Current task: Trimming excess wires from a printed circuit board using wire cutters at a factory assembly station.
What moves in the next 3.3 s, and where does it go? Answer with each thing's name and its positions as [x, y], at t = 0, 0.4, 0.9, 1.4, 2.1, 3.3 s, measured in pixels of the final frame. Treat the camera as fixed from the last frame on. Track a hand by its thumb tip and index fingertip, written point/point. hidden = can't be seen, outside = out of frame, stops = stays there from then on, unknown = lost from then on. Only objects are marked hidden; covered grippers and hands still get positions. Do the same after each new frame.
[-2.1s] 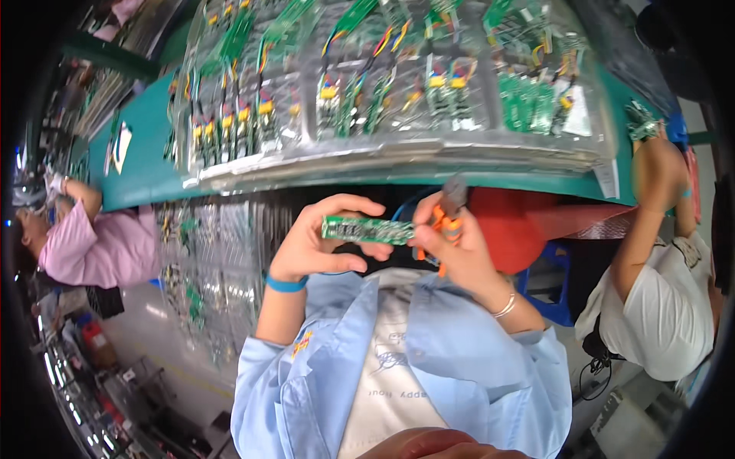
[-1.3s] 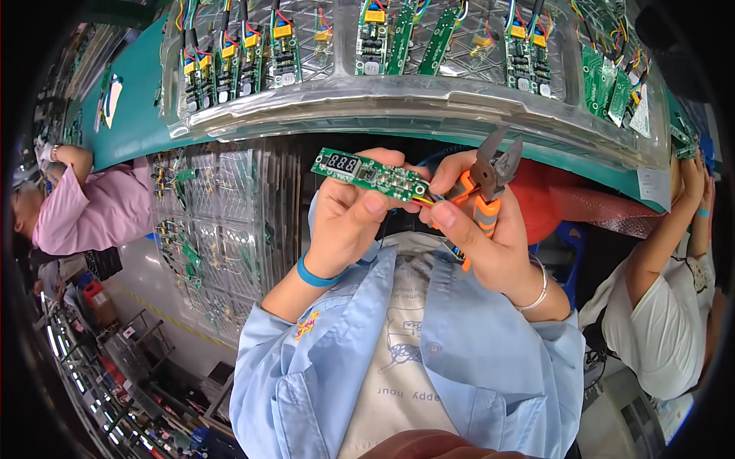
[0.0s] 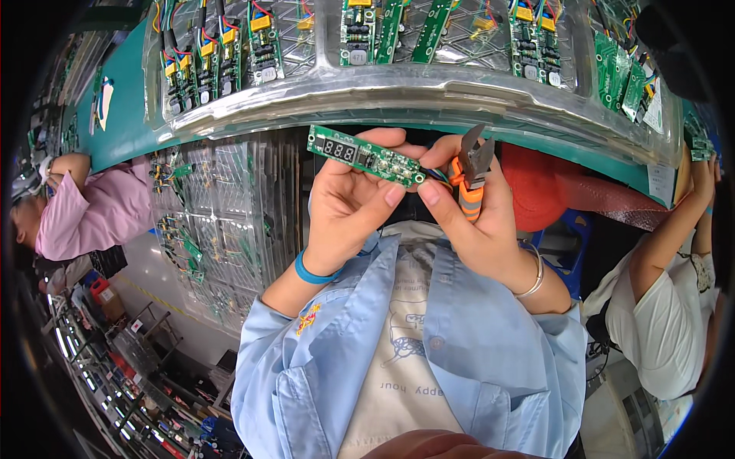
orange-handled wire cutters: [471, 174] [463, 178] [465, 170] [467, 179] [439, 172] [431, 204]
wired green display circuit board assembly: [367, 157] [362, 160] [361, 166] [365, 158] [267, 182] [302, 199]
left hand: [398, 197]/[392, 131] [406, 203]/[392, 139] [405, 205]/[395, 145] [407, 201]/[396, 140] [311, 203]/[245, 151] [348, 238]/[343, 191]
right hand: [427, 190]/[430, 159] [423, 192]/[426, 157] [426, 190]/[423, 159] [426, 190]/[431, 155] [407, 191]/[416, 156] [394, 244]/[392, 200]

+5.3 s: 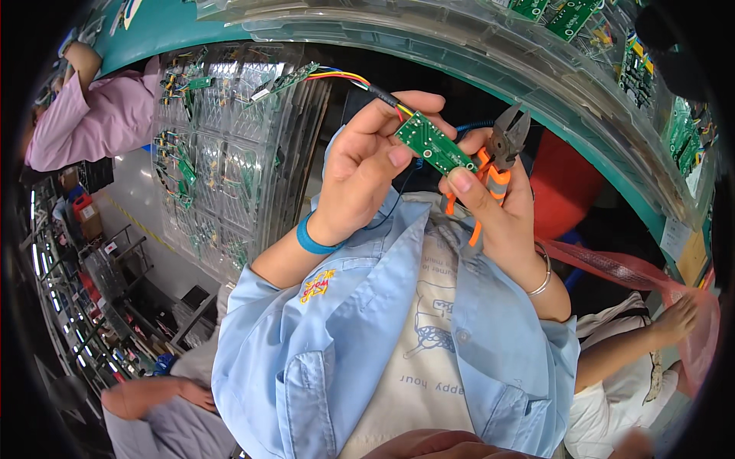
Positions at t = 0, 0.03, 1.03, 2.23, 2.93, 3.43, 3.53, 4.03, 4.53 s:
orange-handled wire cutters: [496, 161] [496, 162] [481, 167] [516, 179] [511, 186] [519, 194] [529, 199] [566, 185] [588, 189]
wired green display circuit board assembly: hidden hidden hidden hidden outside hidden hidden [472, 147] [498, 127]
right hand: [454, 182]/[459, 141] [454, 183]/[460, 141] [454, 186]/[457, 164] [501, 187]/[502, 168] [497, 198]/[493, 180] [499, 192]/[502, 177] [505, 196]/[510, 181] [502, 205]/[520, 174] [536, 193]/[552, 162]

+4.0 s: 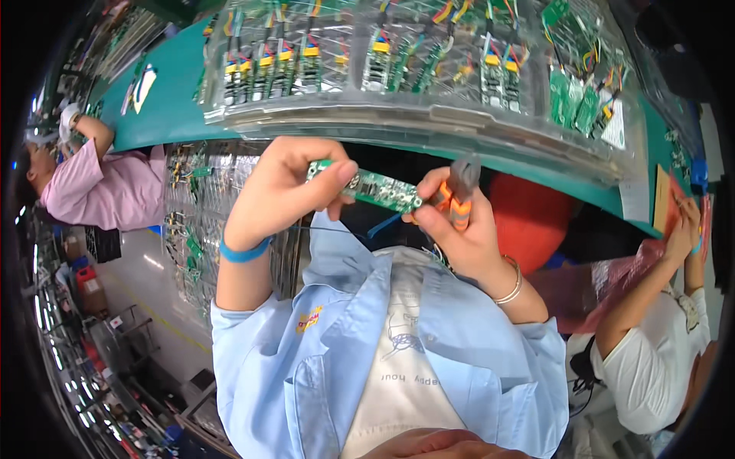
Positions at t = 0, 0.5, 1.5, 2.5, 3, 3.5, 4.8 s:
orange-handled wire cutters: [459, 193] [484, 190] [484, 191] [478, 197] [473, 190] [466, 215] [479, 200]
wired green display circuit board assembly: [373, 188] [394, 171] [405, 154] [406, 152] [386, 141] [369, 137] [371, 133]
left hand: [345, 182]/[339, 195] [386, 198]/[397, 152] [423, 192]/[431, 133] [420, 188]/[432, 138] [409, 173]/[406, 126] [377, 151]/[374, 114] [376, 153]/[326, 91]
right hand: [415, 224]/[420, 197] [438, 207]/[445, 181] [438, 200]/[449, 178] [440, 197]/[449, 183] [438, 204]/[446, 182] [439, 236]/[437, 215] [453, 213]/[445, 191]

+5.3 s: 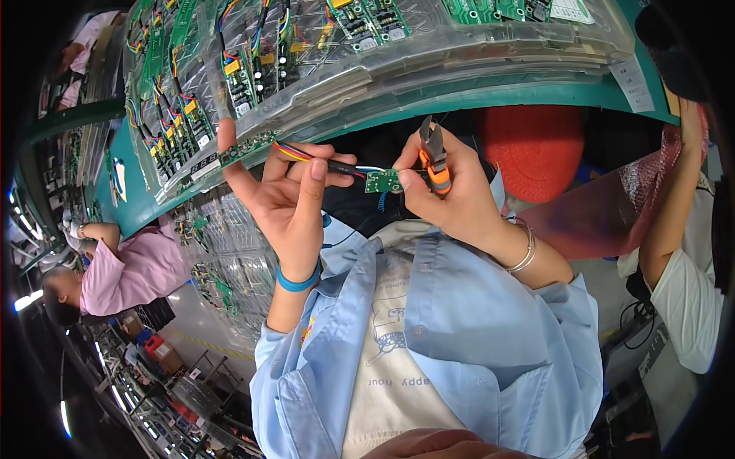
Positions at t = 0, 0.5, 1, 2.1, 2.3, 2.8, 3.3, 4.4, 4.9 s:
orange-handled wire cutters: [435, 158] [424, 188] [454, 178] [458, 187] [448, 197] [457, 183] [391, 181] [459, 138] [438, 137]
wired green display circuit board assembly: [281, 147] outside hidden hidden hidden hidden hidden hidden hidden
wired green display circuit board assembly: hidden hidden hidden [166, 135] [169, 135] [95, 214] [253, 189] [316, 147] [333, 123]
right hand: [402, 187]/[403, 174] [419, 207]/[416, 186] [453, 196]/[444, 170] [445, 196]/[441, 190] [436, 205]/[432, 197] [442, 194]/[437, 182] [365, 219]/[362, 195] [412, 188]/[409, 149] [408, 192]/[397, 160]

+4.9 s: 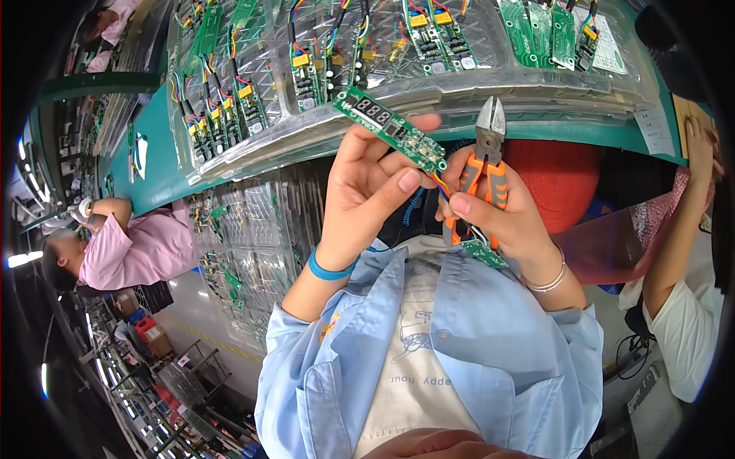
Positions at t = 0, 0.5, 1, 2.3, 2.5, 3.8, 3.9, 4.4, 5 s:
orange-handled wire cutters: [486, 158] [481, 162] [486, 161] [501, 183] [492, 175] [472, 182] [466, 183] [471, 196] [461, 199]
wired green display circuit board assembly: [393, 131] [387, 141] [378, 143] [359, 140] [327, 140] hidden hidden hidden hidden
left hand: [409, 170]/[384, 117] [418, 183]/[408, 123] [416, 187]/[404, 129] [388, 173]/[374, 112] [355, 161]/[329, 106] unknown
right hand: [453, 205]/[445, 175] [450, 205]/[443, 177] [452, 198]/[450, 170] [479, 217]/[472, 201] [478, 214]/[458, 196] [458, 202]/[458, 186] [454, 202]/[455, 187] [460, 210]/[457, 199] [453, 216]/[447, 205]

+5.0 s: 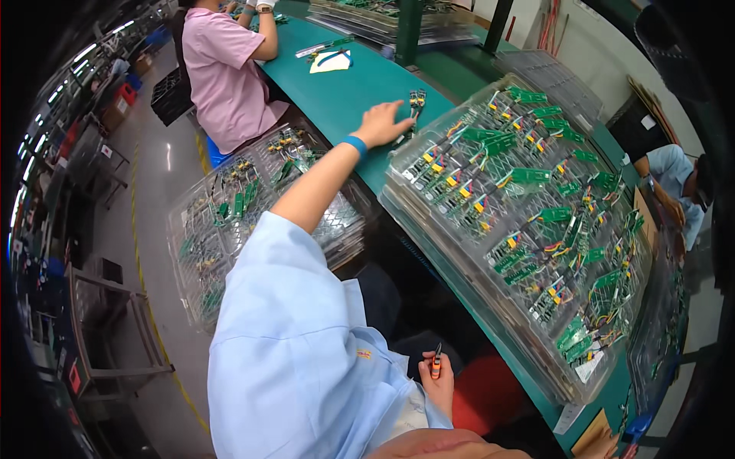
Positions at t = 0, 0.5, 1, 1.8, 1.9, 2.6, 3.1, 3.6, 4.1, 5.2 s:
orange-handled wire cutters: [436, 363] [434, 364] [444, 375] [478, 374] [481, 374] [501, 358] [503, 355] [501, 356] [494, 377] [453, 365]
wired green display circuit board assembly: [411, 115] [394, 116] [356, 60] [459, 352] [464, 351] [495, 286] [493, 284] [493, 282] [496, 286] [651, 288]
left hand: [408, 122]/[398, 102] [399, 105]/[398, 100] [309, 85]/[313, 72] [444, 359]/[468, 355] [450, 361]/[475, 354] [488, 309]/[502, 293] [488, 304]/[500, 288] [491, 302]/[504, 285] [490, 292]/[503, 278] [685, 240]/[681, 242]
right hand: [421, 366]/[425, 357] [420, 366]/[424, 357] [432, 373]/[439, 363] [456, 371]/[461, 365] [458, 370]/[463, 363] [472, 351]/[488, 340] [474, 350]/[490, 337] [473, 355]/[486, 339] [468, 378]/[475, 364] [444, 360]/[447, 355]

